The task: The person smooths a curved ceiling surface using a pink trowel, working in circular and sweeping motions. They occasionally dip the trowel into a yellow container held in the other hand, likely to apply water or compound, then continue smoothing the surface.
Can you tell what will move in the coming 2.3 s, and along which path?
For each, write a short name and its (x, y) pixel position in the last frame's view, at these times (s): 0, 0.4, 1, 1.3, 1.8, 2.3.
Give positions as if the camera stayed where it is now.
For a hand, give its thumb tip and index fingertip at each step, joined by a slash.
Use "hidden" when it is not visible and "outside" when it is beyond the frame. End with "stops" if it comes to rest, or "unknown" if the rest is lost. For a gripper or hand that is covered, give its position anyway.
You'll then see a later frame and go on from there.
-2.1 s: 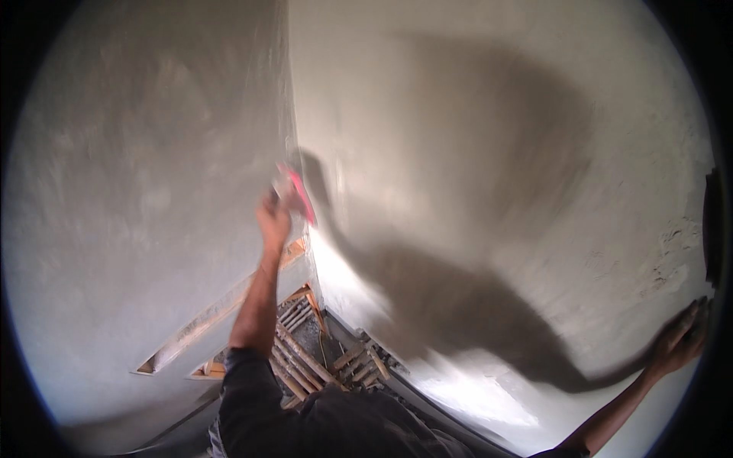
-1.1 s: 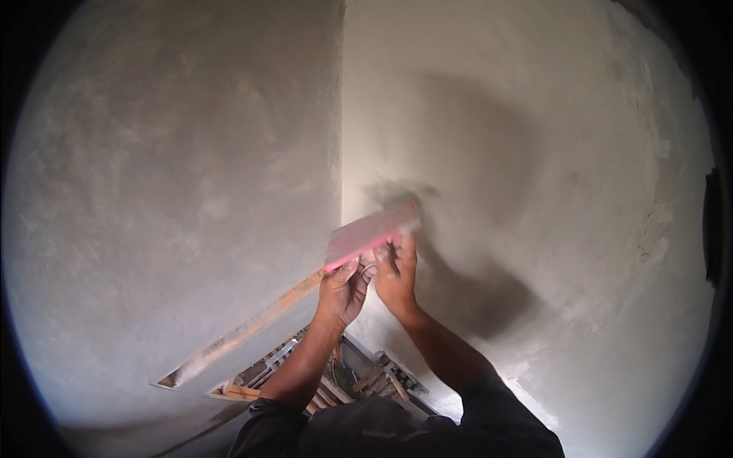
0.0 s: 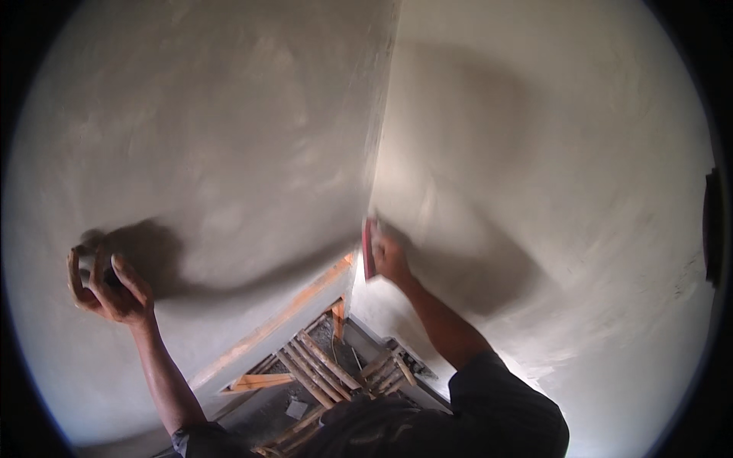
pink trowel: (370, 248) (368, 159) (407, 194) outside (419, 195) (409, 244)
right hand: (378, 239)/(370, 218) (378, 167)/(377, 137) (411, 195)/(400, 166) outside (421, 176)/(422, 165) (401, 249)/(403, 242)

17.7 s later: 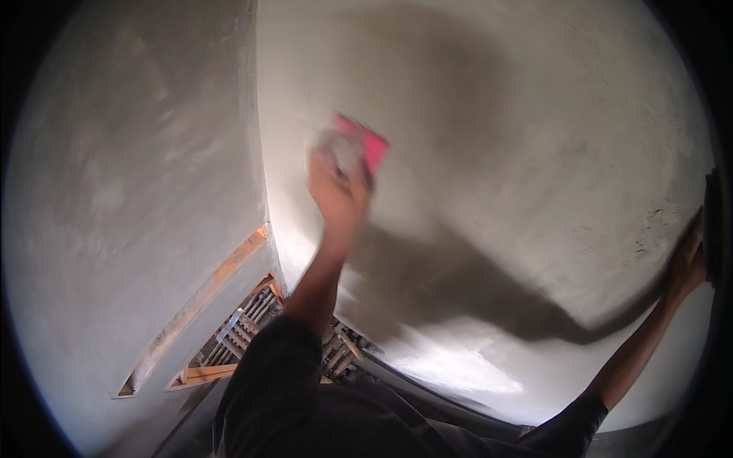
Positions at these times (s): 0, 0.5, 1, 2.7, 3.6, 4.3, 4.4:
pink trowel: (357, 151) (371, 218) (359, 148) (427, 55) outside (523, 235) (496, 274)
left hand: (353, 163)/(346, 147) (367, 213)/(357, 199) (370, 162)/(359, 152) (426, 54)/(403, 37) unknown

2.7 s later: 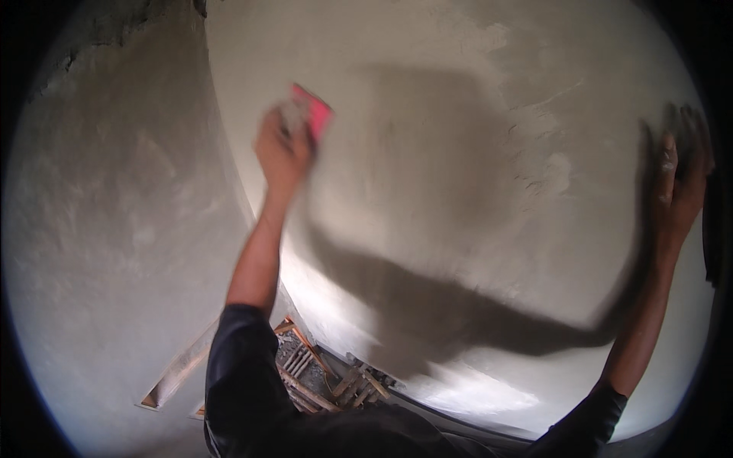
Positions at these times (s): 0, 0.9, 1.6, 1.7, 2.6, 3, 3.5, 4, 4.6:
pink trowel: (307, 117) (281, 11) (423, 224) (409, 265) (510, 285) (556, 79) (468, 198) (454, 297) outside
left hand: (302, 118)/(290, 112) outside (422, 237)/(436, 222) (403, 270)/(406, 251) (408, 350)/(416, 342) (394, 350)/(398, 352) (395, 356)/(397, 361) (395, 371)/(399, 374) (396, 385)/(387, 388)

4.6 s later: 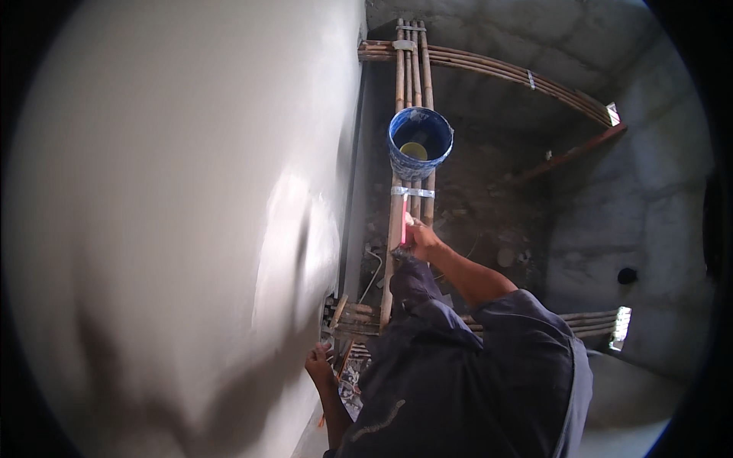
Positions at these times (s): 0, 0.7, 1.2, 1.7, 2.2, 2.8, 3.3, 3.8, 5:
pink trowel: (404, 222) (393, 190) (378, 197) (374, 202) (362, 224) (359, 241) (359, 229) (360, 169) (306, 316)
yellow plastic bowl: (413, 152) (413, 152) (413, 152) (413, 152) (413, 152) (415, 167) (413, 154) (394, 145) (327, 304)
left hand: (317, 343)/(325, 348) (375, 246)/(374, 246) (371, 213)/(373, 210) (368, 220)/(368, 215) (351, 235)/(351, 232) (351, 245)/(351, 249) (350, 235)/(351, 237) (350, 184)/(350, 179) (328, 327)/(314, 325)
right hand: (403, 224)/(398, 216) (396, 192)/(394, 186) (382, 197)/(376, 187) (380, 203)/(373, 195) (408, 179)/(409, 176) (427, 162)/(430, 158) (427, 154)/(426, 149) (414, 140)/(410, 136) (330, 297)/(307, 292)

